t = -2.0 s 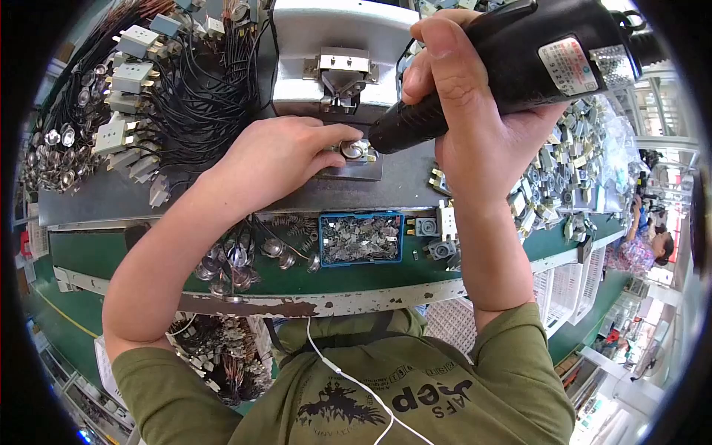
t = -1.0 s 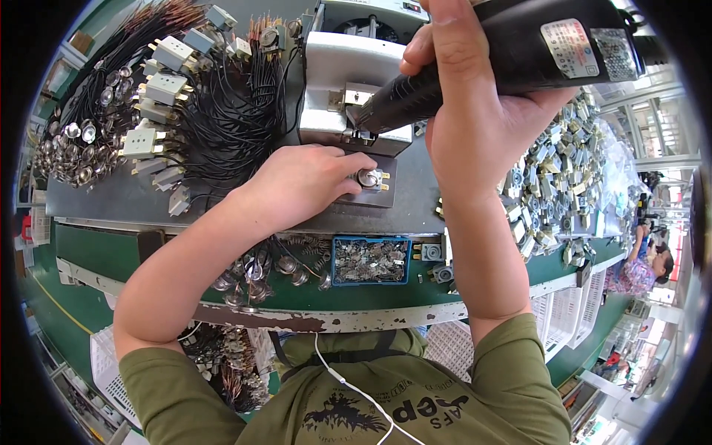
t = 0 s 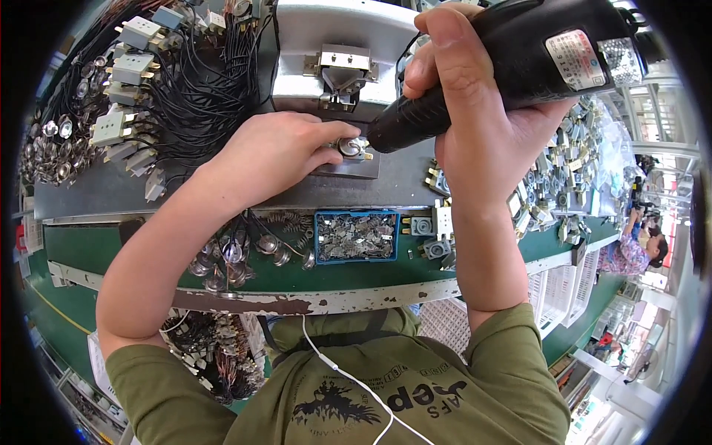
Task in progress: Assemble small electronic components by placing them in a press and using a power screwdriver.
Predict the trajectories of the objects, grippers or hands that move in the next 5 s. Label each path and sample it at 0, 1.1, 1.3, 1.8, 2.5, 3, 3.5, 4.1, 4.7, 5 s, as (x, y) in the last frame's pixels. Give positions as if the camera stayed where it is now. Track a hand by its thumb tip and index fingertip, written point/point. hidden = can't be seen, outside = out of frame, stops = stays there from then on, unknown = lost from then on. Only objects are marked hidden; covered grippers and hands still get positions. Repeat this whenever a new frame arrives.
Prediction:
black power screwdriver: (514, 67) (460, 80) (504, 121) (532, 105) (504, 3) outside (512, 56) (445, 44) (406, 57) (389, 50)
left hand: (336, 159)/(347, 132) (331, 158)/(344, 130) (346, 174)/(360, 155) (330, 248)/(332, 243) (348, 249)/(353, 236) (344, 247)/(355, 237) (323, 149)/(315, 143) (319, 162)/(317, 154) (327, 150)/(317, 130) (334, 149)/(323, 128)
right hand: (416, 23)/(427, 26) (343, 68)/(377, 24) (423, 56)/(467, 25) (523, 55)/(560, 36) outside outside (432, 16)/(548, 11) (353, 9)/outside (286, 54)/outside (278, 65)/outside

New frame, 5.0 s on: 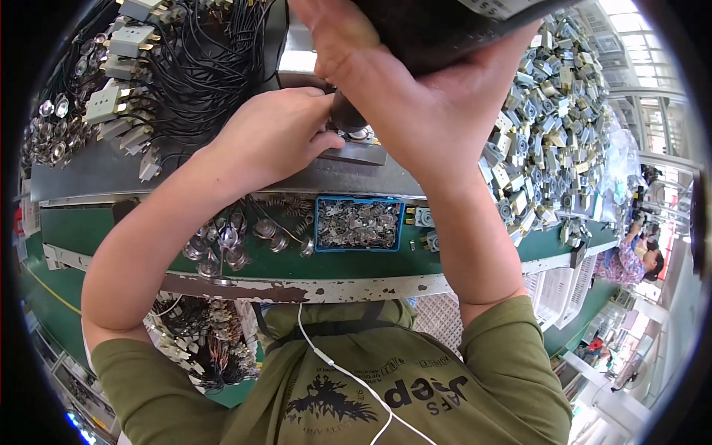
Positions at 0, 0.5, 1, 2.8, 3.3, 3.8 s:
black power screwdriver: (417, 28) (555, 43) (509, 23) stops
gray thermostat switch with metal cap and black lead: (357, 133) (367, 148) (146, 24) outside stops
left hand: (340, 134)/(330, 111) (343, 165)/(362, 143) (161, 56)/outside (295, 161)/(305, 145) (296, 161)/(306, 146) (295, 157)/(301, 140)

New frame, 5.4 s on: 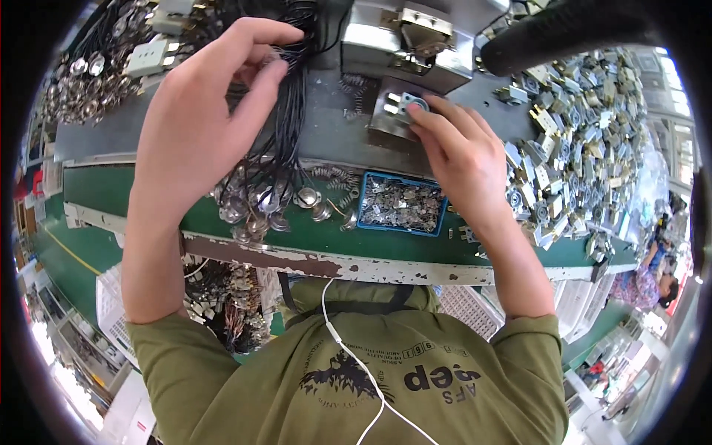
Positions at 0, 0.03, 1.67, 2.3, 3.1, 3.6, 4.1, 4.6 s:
black capillary lead with round metal cap: hidden hidden (428, 196) (454, 185) (450, 138) (448, 124) (417, 155) (411, 152)
small coil spring: (278, 55) (282, 56) hidden hidden hidden hidden (398, 147) (395, 146)
left hand: (268, 69)/(287, 33) (266, 71)/(286, 35) (403, 115)/(403, 106) (398, 138)/(407, 121) (372, 137)/(381, 126) (377, 138)/(384, 129) (383, 161)/(372, 141) (381, 159)/(367, 137)
right hand: (416, 129)/(409, 110) (417, 130)/(409, 112) (407, 203)/(411, 167) (436, 196)/(447, 158) (449, 142)/(439, 110) (462, 116)/(440, 95) (420, 161)/(415, 119) (416, 162)/(401, 130)

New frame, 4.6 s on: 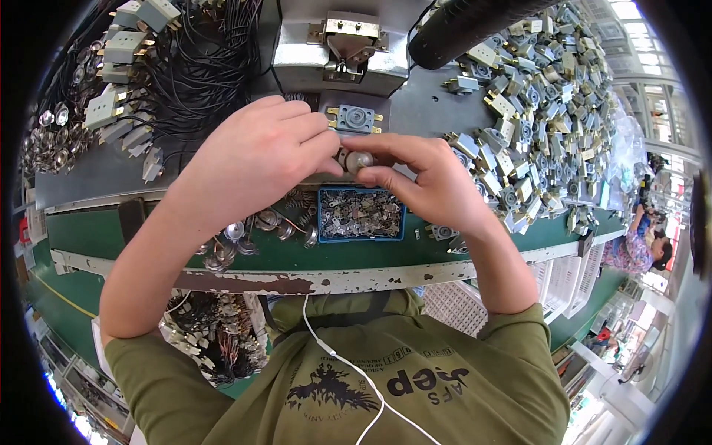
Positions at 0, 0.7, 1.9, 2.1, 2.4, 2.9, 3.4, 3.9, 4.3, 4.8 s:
black power screwdriver: (473, 17) (473, 17) outside outside outside outside (520, 32) (511, 35) (505, 42) (491, 40)
black capillary lead with round metal cap: (357, 161) (352, 119) (355, 119) (356, 120) (353, 120) (356, 119) (356, 116) (355, 117) (357, 116) (350, 119)
left hand: (329, 173)/(310, 154) (343, 130)/(352, 107) (339, 130)/(348, 107) (338, 133)/(352, 106) (338, 134)/(351, 107) (337, 133)/(346, 106) (340, 127)/(349, 103) (339, 129)/(347, 104) (341, 126)/(349, 102) (330, 133)/(342, 106)
right hand: (364, 171)/(345, 141) (417, 137)/(440, 74) unknown

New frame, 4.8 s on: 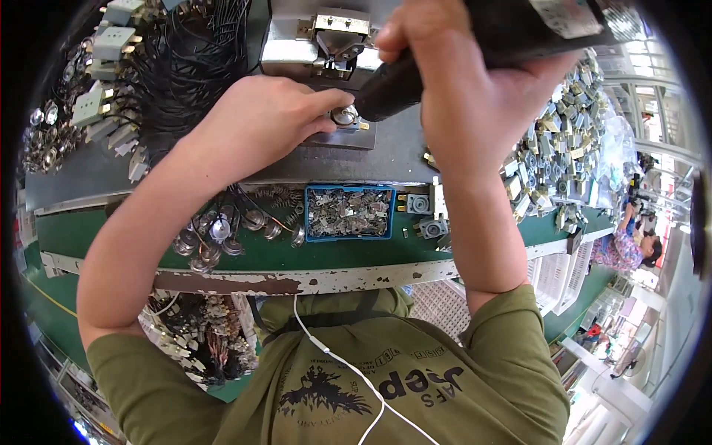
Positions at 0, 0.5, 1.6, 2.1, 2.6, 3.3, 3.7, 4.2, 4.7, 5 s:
black power screwdriver: (489, 39) (502, 20) (465, 95) (526, 87) (545, 6) outside outside (468, 28) (424, 7) outside
left hand: (324, 129)/(337, 101) (488, 133)/(530, 100) unknown
right hand: outside (499, 6)/outside (533, 17)/outside outside unknown

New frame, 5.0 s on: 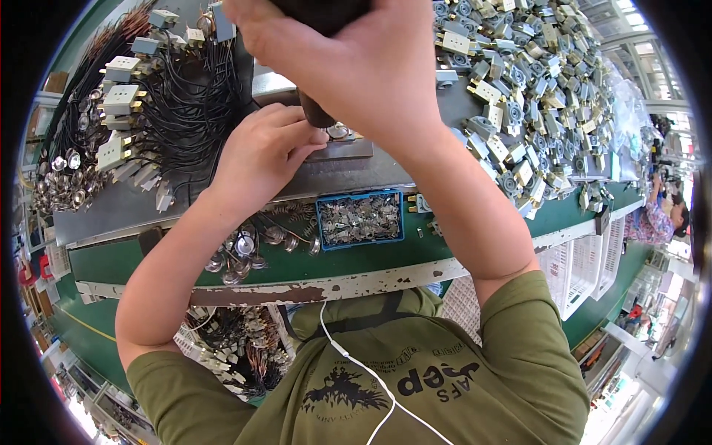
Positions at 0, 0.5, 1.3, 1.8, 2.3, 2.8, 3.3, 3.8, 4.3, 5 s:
black power screwdriver: (320, 17) (315, 40) outside outside (420, 3) stops
gray thermostat switch body with brass terminals: (339, 132) (340, 127) (351, 129) (274, 94) (148, 57) (148, 57) (148, 57) hidden hidden hidden
gray thermostat switch body with brass terminals: hidden hidden hidden hidden hidden (439, 79) (415, 121) (346, 133) (337, 129) (337, 129)
small coil spring: hidden hidden hidden hidden hidden (285, 134) (281, 137) (217, 117) (204, 121) hidden
left hand: (312, 146)/(310, 137) (319, 144)/(302, 133) (330, 151)/(335, 123) (304, 141)/(320, 110) (185, 126)/(183, 101) (273, 157)/(276, 151) (275, 148)/(279, 132) (221, 122)/(224, 100) (216, 129)/(217, 103) (205, 173)/(213, 153)

